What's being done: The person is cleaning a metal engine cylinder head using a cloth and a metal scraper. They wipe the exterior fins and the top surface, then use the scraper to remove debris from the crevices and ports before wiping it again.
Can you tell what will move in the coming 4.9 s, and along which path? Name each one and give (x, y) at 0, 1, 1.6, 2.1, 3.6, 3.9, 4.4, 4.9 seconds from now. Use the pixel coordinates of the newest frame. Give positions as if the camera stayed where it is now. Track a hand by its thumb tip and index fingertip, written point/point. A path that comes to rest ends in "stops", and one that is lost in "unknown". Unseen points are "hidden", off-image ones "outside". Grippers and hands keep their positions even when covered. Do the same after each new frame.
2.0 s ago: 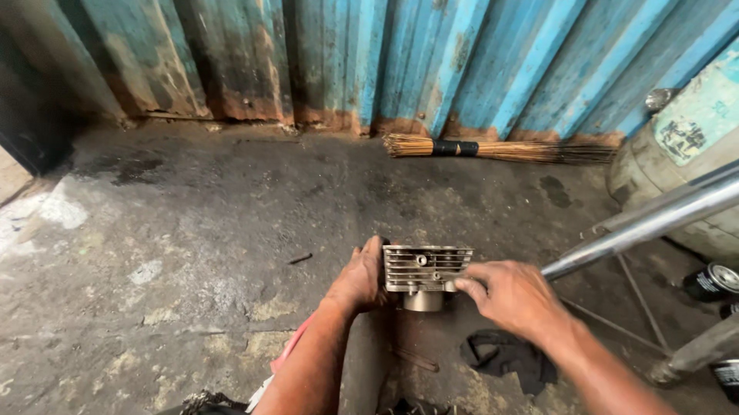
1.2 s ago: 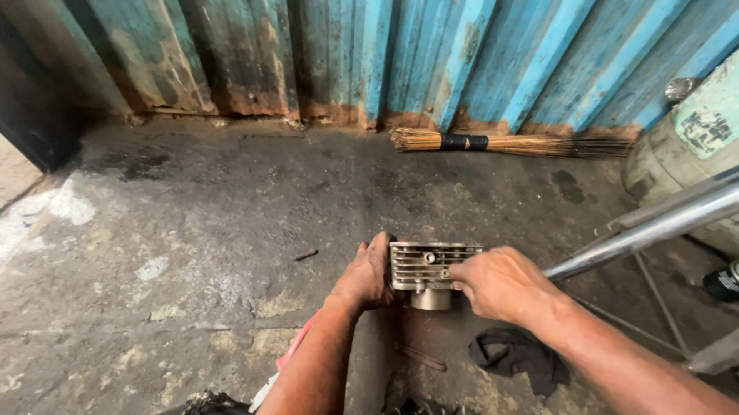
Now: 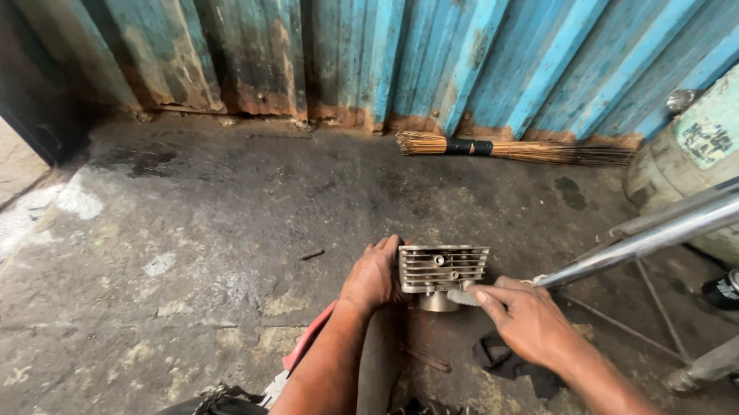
finned metal engine cylinder head: (441, 273) (457, 275) (456, 268) (454, 270) (455, 275) (459, 270) (460, 273) (459, 277)
flat metal scraper: (464, 297) (533, 409) stops
dark striped cloth: (425, 409) (419, 413) (406, 336) (418, 352) (444, 377) (433, 348) (434, 383) (434, 383)
small brown wire brush: (426, 359) (426, 359) (426, 359) (426, 359) (426, 359) (426, 359) (426, 359) (470, 333)
left hand: (410, 268)/(400, 248) (423, 309)/(415, 244) (431, 291)/(424, 263) (437, 284)/(426, 262) (436, 284)/(426, 266) (440, 286)/(426, 266) (442, 282)/(423, 256) (464, 273)/(444, 267)
right hand: (473, 296)/(469, 286) outside (420, 317)/(466, 290) (414, 388)/(403, 374) (404, 337)/(403, 323) (459, 297)/(466, 284) (471, 391)/(465, 384) (467, 344)/(471, 339)

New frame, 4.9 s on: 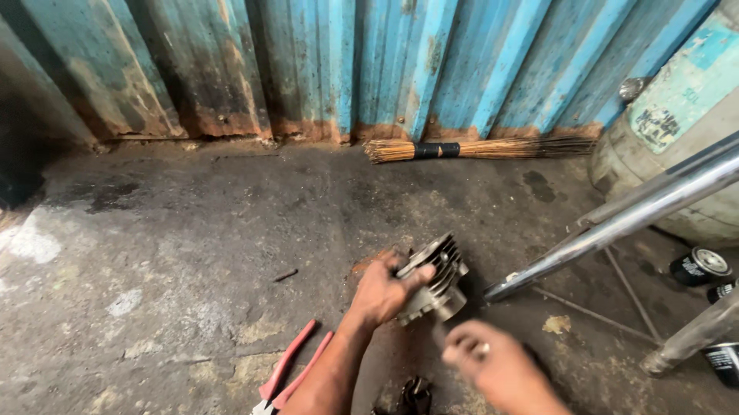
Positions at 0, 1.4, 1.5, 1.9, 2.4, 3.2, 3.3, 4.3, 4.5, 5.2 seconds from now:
finned metal engine cylinder head: (433, 280) (443, 261) (441, 259) (448, 263) (440, 257) (446, 262) (442, 261) (434, 291) (429, 289) (436, 294)
flat metal scraper: (520, 408) (520, 408) (520, 408) (520, 408) (520, 408) (520, 408) (520, 408) (520, 408) (520, 408) (500, 324)
small brown wire brush: (445, 338) hidden hidden (473, 319) (470, 319) (463, 319) (465, 304) (466, 299) (462, 320) (449, 392)
left hand: (436, 277)/(418, 271) (452, 274)/(418, 265) (453, 275)/(426, 263) (454, 276)/(427, 266) (453, 275)/(428, 269) (453, 274)/(413, 266) (452, 273)/(419, 270) (451, 258)/(428, 268) stops
right hand: (448, 346)/(451, 341) (472, 271)/(471, 284) (470, 269)/(472, 282) (464, 308)/(470, 312) (472, 269)/(475, 283) (474, 301)/(473, 309) (471, 285)/(474, 294) (468, 307)/(464, 296) (475, 357)/(468, 342) (496, 333)/(494, 318)

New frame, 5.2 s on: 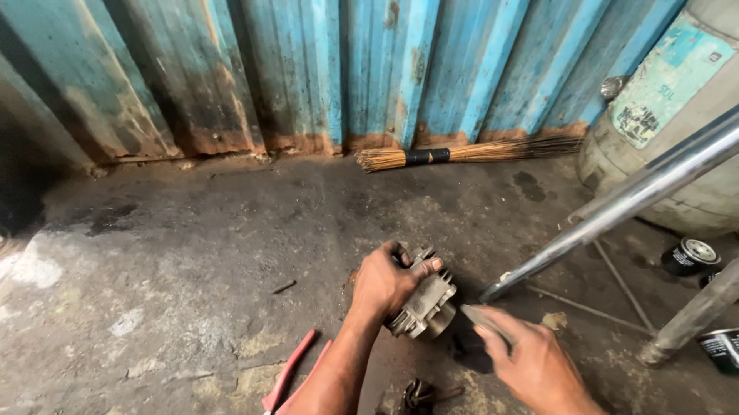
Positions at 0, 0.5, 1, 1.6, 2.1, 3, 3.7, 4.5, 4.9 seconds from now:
finned metal engine cylinder head: (424, 297) (422, 295) (420, 299) (410, 305) (411, 305) (412, 301) stops
flat metal scraper: (486, 324) (457, 308) (459, 310) (440, 328) (441, 321) (428, 333) (439, 318) (427, 325) (432, 318)
left hand: (437, 265)/(398, 270) (439, 266)/(398, 270) (440, 273)/(403, 275) (435, 282)/(394, 283) (432, 281)/(393, 282) (432, 273)/(397, 277) stops
right hand: (485, 334)/(483, 319) (458, 311)/(462, 309) (456, 316)/(458, 316) (439, 325)/(438, 337) (450, 319)/(443, 334) (430, 343)/(427, 349) (439, 333)/(437, 324) (436, 331)/(433, 326) (436, 325)/(432, 321)

